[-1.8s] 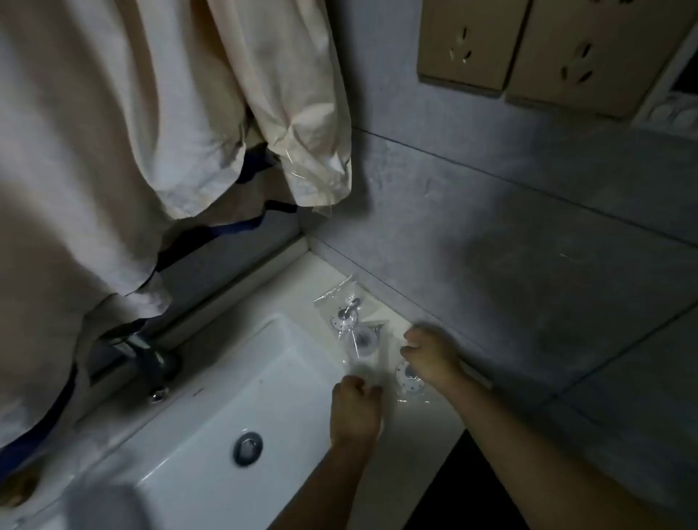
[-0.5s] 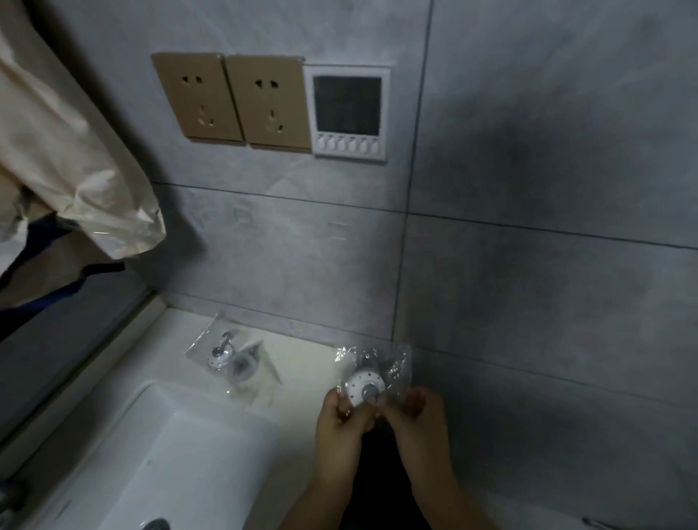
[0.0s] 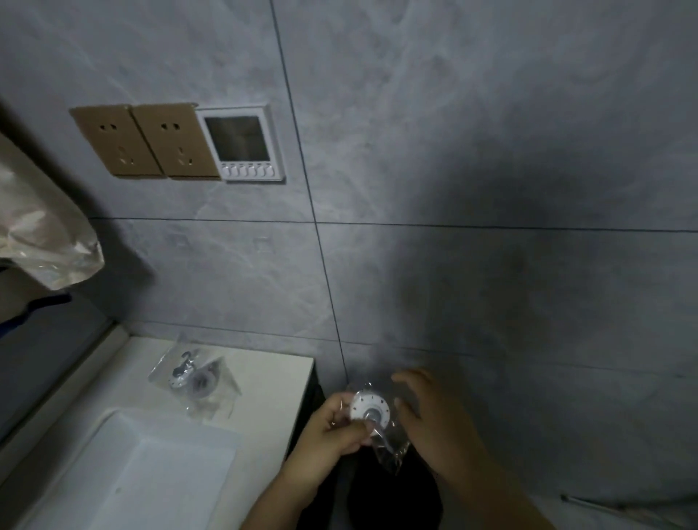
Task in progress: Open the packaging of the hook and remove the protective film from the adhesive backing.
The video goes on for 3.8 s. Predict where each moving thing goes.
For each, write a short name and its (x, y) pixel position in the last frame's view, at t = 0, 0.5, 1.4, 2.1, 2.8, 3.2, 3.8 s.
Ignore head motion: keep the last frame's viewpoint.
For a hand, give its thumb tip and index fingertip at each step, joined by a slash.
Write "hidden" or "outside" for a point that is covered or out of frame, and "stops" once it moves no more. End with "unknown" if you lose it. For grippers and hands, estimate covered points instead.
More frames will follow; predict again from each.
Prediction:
white round hook with grey prong: (370, 412) (401, 408) (424, 411) (442, 418) (440, 470) (433, 492) (433, 499)
clear plastic bag: (380, 426) (410, 420) (424, 412) (410, 426) (391, 478) (392, 503) hidden
left hand: (374, 427)/(371, 406) (387, 419)/(381, 401) (402, 417)/(399, 387) (376, 434)/(382, 436) (363, 486)/(367, 488) (373, 502)/(377, 504) (379, 506)/(383, 498)
right hand: (396, 397)/(389, 373) (434, 392)/(435, 401) (432, 410)/(433, 404) (451, 417)/(453, 412) (448, 472)/(447, 470) (440, 493)/(440, 491) (440, 501)/(438, 500)

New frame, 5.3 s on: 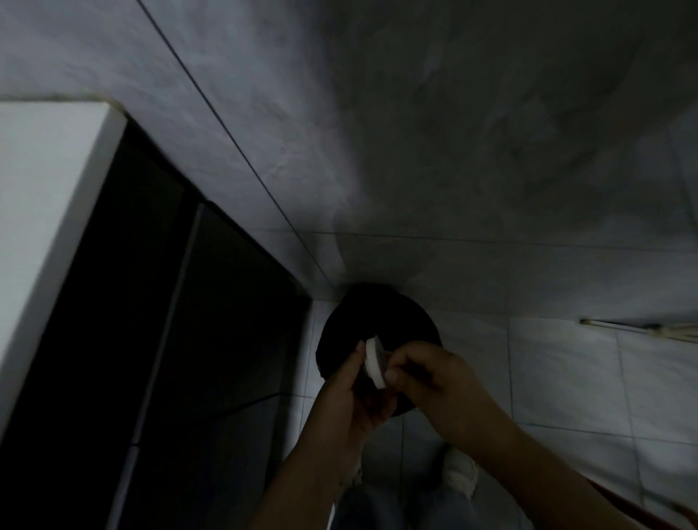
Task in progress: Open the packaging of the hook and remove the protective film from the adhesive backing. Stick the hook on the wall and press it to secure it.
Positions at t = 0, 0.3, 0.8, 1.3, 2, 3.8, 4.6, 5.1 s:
white round hook with grey prong: (375, 363) (385, 374) (392, 380) (381, 387) (352, 371) (333, 376) (333, 371) (107, 130)
clear protective film: (383, 361) (392, 369) (398, 379) (387, 383) (390, 377) (384, 343) hidden hidden
left hand: (367, 349)/(391, 351) (378, 359)/(399, 359) (389, 372)/(408, 360) (373, 370)/(398, 370) (336, 352)/(354, 353) (327, 358)/(340, 371) (328, 356)/(336, 353) (131, 137)/(196, 152)
right hand: (383, 370)/(385, 377) (385, 379)/(390, 400) (394, 368)/(395, 392) (386, 374)/(386, 394) (399, 386)/(399, 400) (396, 348)/(396, 352) (363, 387)/(359, 374) (73, 186)/(23, 127)

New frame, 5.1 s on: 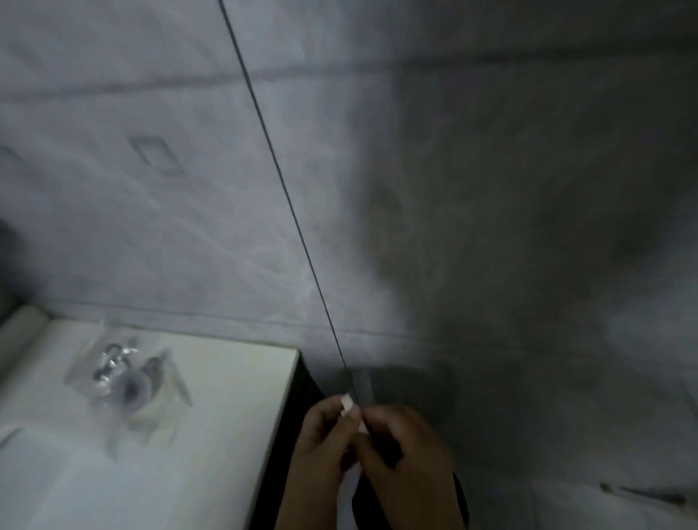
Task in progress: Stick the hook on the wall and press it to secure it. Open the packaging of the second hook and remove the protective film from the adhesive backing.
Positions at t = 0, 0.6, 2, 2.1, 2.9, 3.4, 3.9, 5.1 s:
white round hook with grey prong: (352, 413) (180, 118) hidden hidden hidden hidden hidden hidden
left hand: (364, 420)/(361, 405) (180, 191)/(172, 141) unknown
right hand: (350, 434)/(347, 423) (205, 130)/(173, 73) unknown

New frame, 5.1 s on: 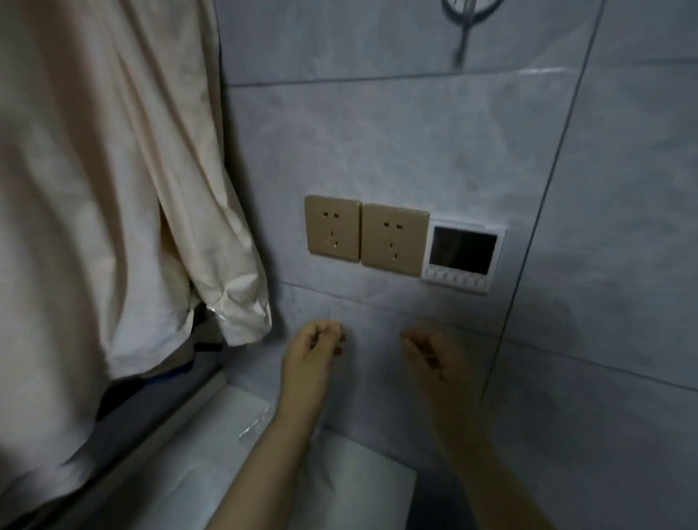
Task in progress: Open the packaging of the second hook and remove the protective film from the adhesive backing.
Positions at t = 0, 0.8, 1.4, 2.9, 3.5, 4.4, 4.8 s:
white round hook with grey prong: hidden (293, 462) (296, 466) outside outside outside outside
clear plastic bag: hidden (299, 475) (299, 477) outside outside outside outside
left hand: (333, 328)/(343, 332) (279, 478)/(280, 488) (294, 509)/(287, 478) outside outside outside outside
right hand: (403, 344)/(397, 339) (331, 490)/(331, 482) (311, 496)/(307, 489) (548, 486)/(558, 508) outside outside outside

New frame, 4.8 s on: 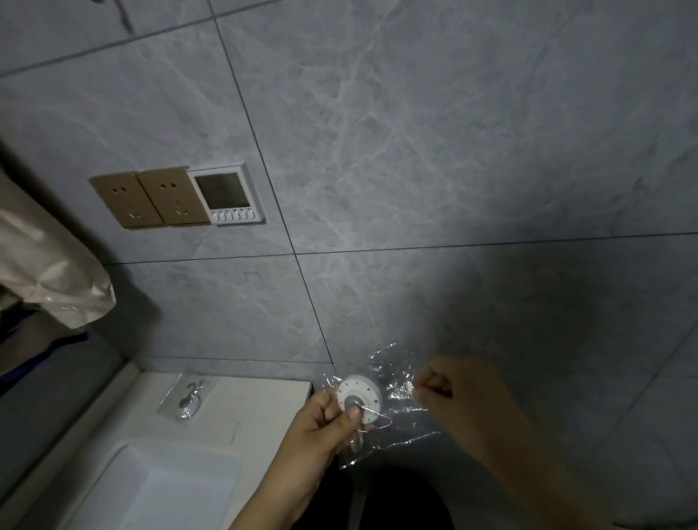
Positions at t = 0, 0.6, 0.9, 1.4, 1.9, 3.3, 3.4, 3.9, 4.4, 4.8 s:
white round hook with grey prong: (358, 401) (371, 395) (383, 378) (410, 376) (450, 420) (438, 518) (436, 518) (426, 518) (406, 499) (398, 501)
clear plastic bag: (382, 407) (376, 403) (386, 385) (380, 389) (387, 434) outside hidden hidden hidden hidden
left hand: (365, 413)/(363, 397) (377, 402)/(371, 384) (365, 396)/(375, 404) (355, 402)/(364, 408) (365, 464)/(370, 469) outside outside (402, 517)/(410, 524) (402, 504)/(408, 502) (394, 496)/(400, 497)
right hand: (416, 391)/(419, 392) (381, 399)/(378, 380) (397, 379)/(395, 368) (425, 370)/(423, 370) (465, 423)/(463, 419) (449, 520)/(447, 520) (447, 520)/(446, 520) (436, 521)/(434, 519) (409, 507)/(407, 493) (408, 512)/(403, 493)

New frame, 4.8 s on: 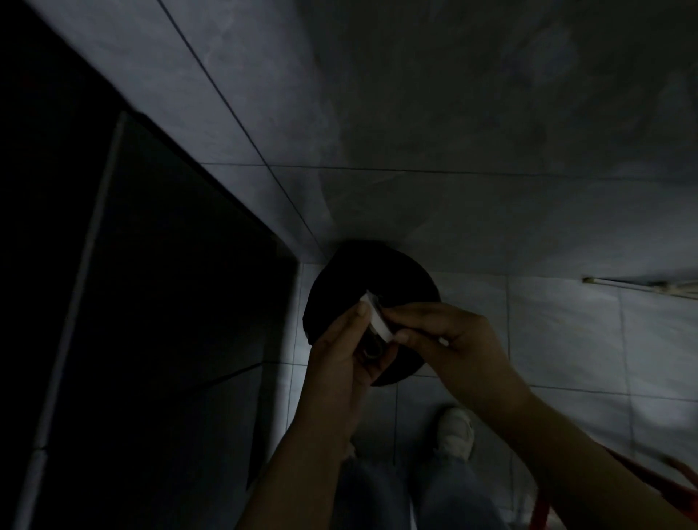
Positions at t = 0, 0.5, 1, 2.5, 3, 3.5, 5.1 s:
white round hook with grey prong: (375, 319) (381, 323) (385, 327) (328, 322) (327, 356) (323, 352) hidden
clear protective film: (382, 315) (387, 317) (390, 320) (421, 338) hidden hidden hidden
left hand: (366, 310)/(377, 300) (369, 300)/(391, 301) (382, 302)/(402, 287) (315, 303)/(326, 298) (316, 337)/(332, 338) (312, 338)/(322, 334) unknown
right hand: (395, 334)/(387, 302) (384, 326)/(387, 337) (387, 309)/(388, 327) (430, 341)/(424, 349) (388, 323)/(386, 326) (394, 345)/(388, 348) unknown

